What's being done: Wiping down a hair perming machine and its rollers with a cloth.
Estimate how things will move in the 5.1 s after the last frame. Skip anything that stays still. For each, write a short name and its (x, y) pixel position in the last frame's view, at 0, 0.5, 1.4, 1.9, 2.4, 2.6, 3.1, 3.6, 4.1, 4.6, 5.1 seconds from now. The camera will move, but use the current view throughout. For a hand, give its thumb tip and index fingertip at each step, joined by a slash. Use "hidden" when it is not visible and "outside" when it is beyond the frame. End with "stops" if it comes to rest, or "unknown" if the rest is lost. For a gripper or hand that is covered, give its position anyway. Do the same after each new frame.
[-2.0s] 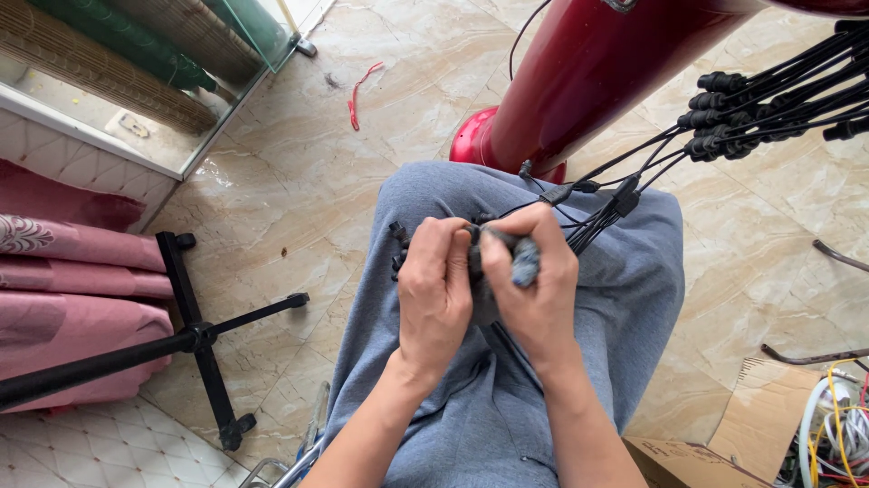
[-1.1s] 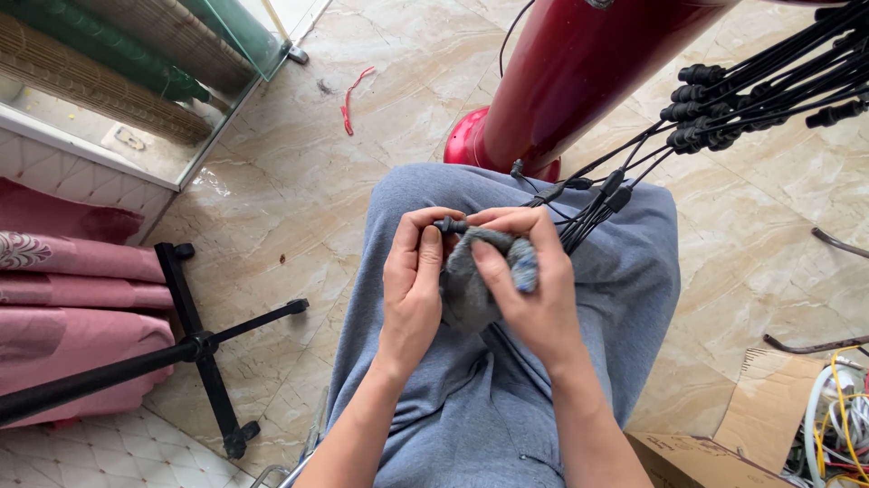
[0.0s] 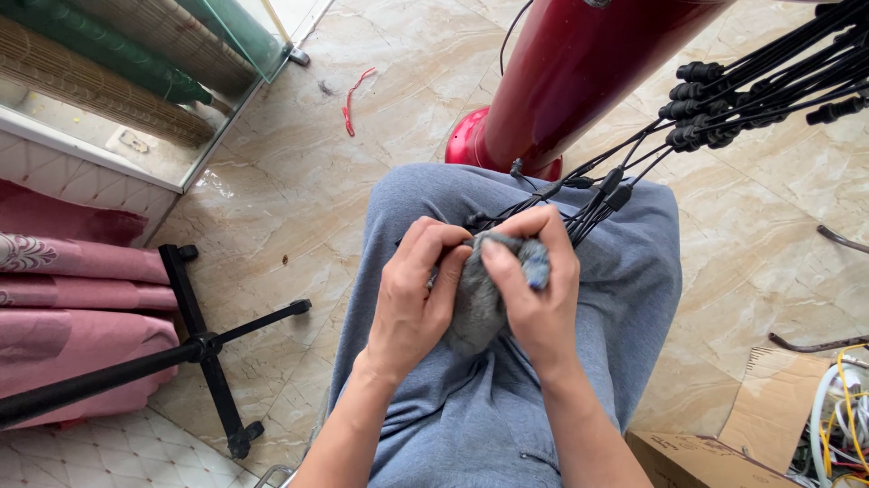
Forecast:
grey-blue cleaning cloth: (486, 287) (500, 267) (493, 229) (559, 233) (551, 279) (521, 281) (527, 272) (538, 274) (518, 294) (521, 274) (517, 286)
black cable with plug connector: hidden hidden hidden (486, 230) (486, 230) (486, 230) (505, 241) (491, 224) (514, 241) (497, 237) (506, 234)
left hand: (467, 249)/(465, 241) (452, 233)/(455, 234) (475, 232)/(409, 155) (459, 228)/(413, 163) (437, 251)/(430, 241) (456, 233)/(458, 219) (481, 234)/(492, 235) (473, 224)/(489, 217) (499, 245)/(505, 230) (481, 244)/(488, 228) (489, 244)/(497, 229)
right hand: (488, 244)/(502, 239) (526, 217)/(528, 212) (570, 241)/(574, 173) (598, 213)/(583, 208) (547, 237)/(554, 232) (504, 250)/(507, 215) (514, 243)/(518, 222) (531, 243)/(555, 214) (523, 232)/(524, 232) (550, 222)/(554, 212) (510, 248)/(513, 217)

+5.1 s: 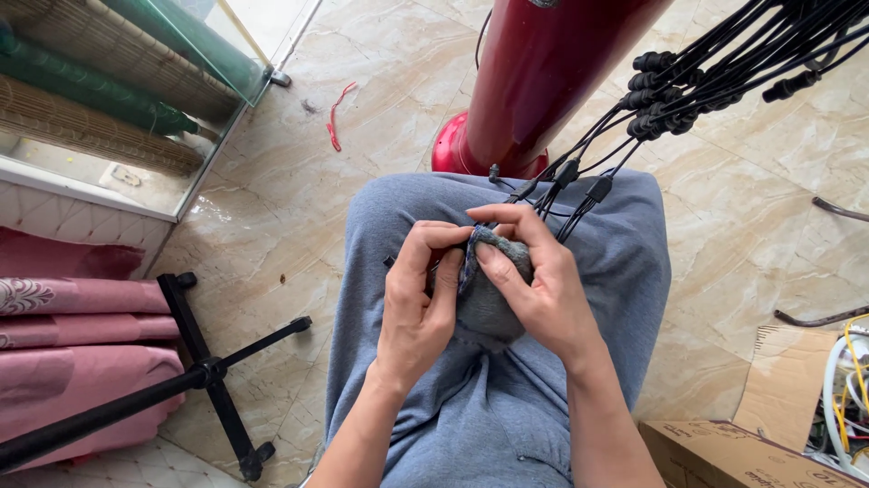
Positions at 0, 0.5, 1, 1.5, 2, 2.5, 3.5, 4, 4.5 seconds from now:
grey-blue cleaning cloth: (490, 287) (487, 280) (484, 281) (485, 284) (488, 281) (494, 295) (509, 302) (504, 306) (502, 302)
black cable with plug connector: (470, 239) (470, 239) (470, 240) (468, 237) (470, 242) (462, 237) (463, 234) (478, 249) (487, 245)
left hand: (457, 249)/(464, 233) (463, 247)/(464, 242) (446, 236)/(456, 234) (455, 244)/(460, 225) (457, 248)/(459, 236) (451, 242)/(452, 222) (448, 235)/(456, 220) (473, 252)/(477, 233) (478, 254)/(481, 232)
right hand: (481, 251)/(480, 219) (481, 252)/(486, 238) (478, 262)/(508, 241) (479, 256)/(509, 243) (479, 253)/(506, 247) (491, 265)/(510, 257) (516, 249)/(523, 238) (492, 263)/(499, 253) (492, 250)/(502, 249)

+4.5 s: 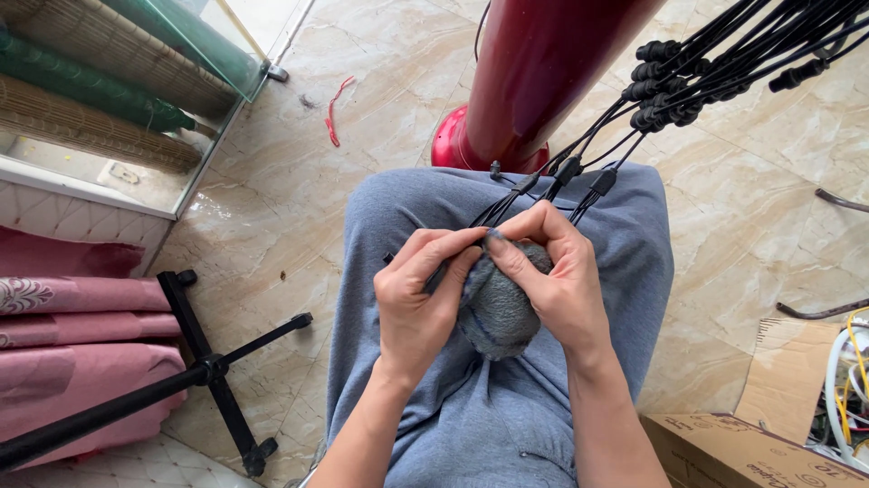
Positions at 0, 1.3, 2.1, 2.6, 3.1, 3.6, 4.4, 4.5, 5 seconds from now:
grey-blue cleaning cloth: (500, 298) (489, 285) (494, 280) (509, 296) (454, 300) (494, 250) (525, 201) (518, 207) (529, 224)
black cable with plug connector: hidden hidden hidden hidden (374, 307) (450, 217) (518, 159) (505, 161) (519, 165)
left hand: (475, 250)/(477, 228) (461, 252)/(457, 233) (458, 245)/(455, 223) (417, 253)/(413, 237) (398, 289)/(379, 295) (443, 232)/(437, 209) (514, 175)/(513, 151) (497, 170)/(498, 149) (507, 174)/(511, 144)
right hand: (489, 246)/(500, 244) (477, 260)/(488, 254) (483, 253)/(495, 244) (498, 254)/(504, 247) (441, 281)/(437, 258) (516, 239)/(508, 218) (543, 152)/(560, 153) (524, 165)/(544, 161) (536, 184)/(561, 168)

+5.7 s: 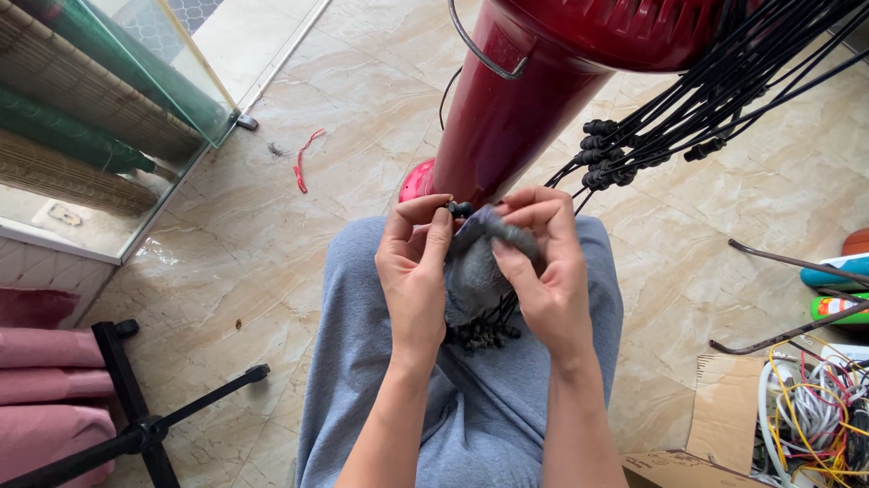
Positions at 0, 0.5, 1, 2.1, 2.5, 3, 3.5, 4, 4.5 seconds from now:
grey-blue cleaning cloth: (483, 266) (476, 271) (486, 288) (526, 273) (472, 308) (471, 272) (478, 273) (464, 309) (481, 328)
black cable with plug connector: hidden hidden hidden (405, 285) (417, 254) (448, 246) (452, 247) (439, 246) (455, 264)
left hand: (444, 212)/(448, 200) (435, 213)/(434, 202) (471, 236)/(478, 239) (411, 288)/(406, 278) (405, 260)/(385, 234) (441, 258)/(424, 245) (453, 263)/(439, 233) (438, 261)/(427, 245) (445, 273)/(441, 256)
right hand: (504, 242)/(518, 222) (480, 277)/(490, 258) (502, 265)/(509, 249) (535, 238)/(548, 222) (456, 290)/(470, 268) (460, 243)/(472, 234) (472, 236)/(478, 229) (460, 264)/(466, 247) (475, 284)/(483, 267)

